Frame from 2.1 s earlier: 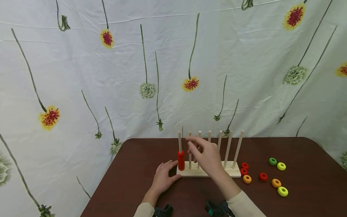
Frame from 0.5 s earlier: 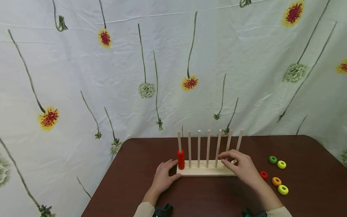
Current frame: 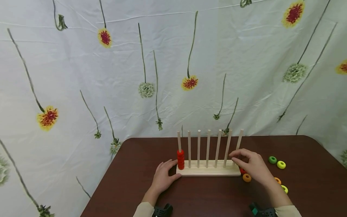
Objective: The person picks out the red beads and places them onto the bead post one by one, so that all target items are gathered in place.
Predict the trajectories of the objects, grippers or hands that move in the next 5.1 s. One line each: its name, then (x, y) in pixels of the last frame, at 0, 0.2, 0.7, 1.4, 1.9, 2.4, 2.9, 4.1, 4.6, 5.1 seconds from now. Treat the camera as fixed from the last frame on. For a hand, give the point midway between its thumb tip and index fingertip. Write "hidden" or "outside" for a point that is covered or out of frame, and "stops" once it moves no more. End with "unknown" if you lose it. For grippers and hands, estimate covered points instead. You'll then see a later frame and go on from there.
red wooden bead: (245, 165) (245, 165) (245, 165) (245, 165) (245, 165) (244, 165) (245, 165) (243, 158) (239, 160) (235, 160)
right hand: (224, 156) (227, 157) (234, 159) (236, 164) (237, 165) (237, 165) (237, 165) (234, 159) (231, 160) (227, 161)

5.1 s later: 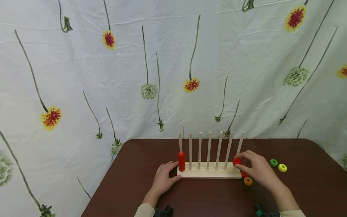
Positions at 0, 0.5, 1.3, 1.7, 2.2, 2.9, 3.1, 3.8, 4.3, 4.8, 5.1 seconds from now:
red wooden bead: (236, 162) (229, 163) (210, 159) (200, 153) (189, 144) (183, 132) (181, 131) (180, 132) (180, 133) (181, 151) (181, 151)
right hand: (228, 163) (220, 164) (201, 160) (191, 153) (181, 144) (175, 131) (173, 131) (172, 132) stops

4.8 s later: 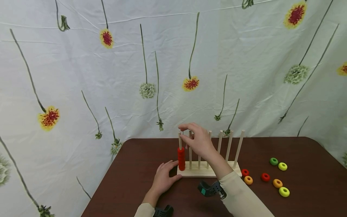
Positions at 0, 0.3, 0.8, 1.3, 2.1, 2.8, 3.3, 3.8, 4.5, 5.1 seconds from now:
right hand: (172, 132) (172, 133) (177, 135) (183, 140) (205, 154) (224, 160) (230, 160) (236, 163) (238, 169) (236, 171)

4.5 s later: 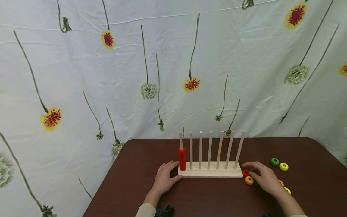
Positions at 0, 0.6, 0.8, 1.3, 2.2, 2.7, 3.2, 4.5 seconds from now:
red wooden bead: (246, 173) (246, 173) (246, 173) (246, 171) (241, 169) (239, 168) (232, 166) (210, 159)
right hand: (238, 169) (237, 172) (237, 172) (237, 170) (233, 167) (229, 167) (223, 165) (202, 159)

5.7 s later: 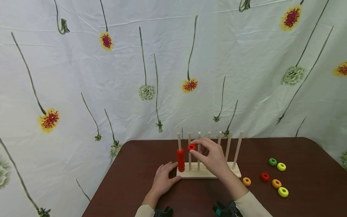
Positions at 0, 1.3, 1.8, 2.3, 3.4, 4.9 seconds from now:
red wooden bead: (191, 148) (179, 132) (179, 132) (179, 134) (179, 140) (181, 149)
right hand: (183, 147) (172, 131) (171, 132) (171, 133) (170, 135) (198, 144)

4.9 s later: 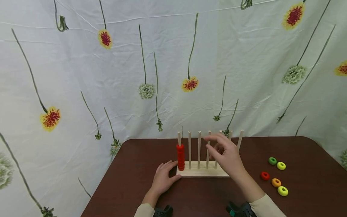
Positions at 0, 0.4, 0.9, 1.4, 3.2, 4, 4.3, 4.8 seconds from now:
right hand: (198, 143) (208, 150) (221, 155) (233, 159) (254, 168) (257, 174) stops

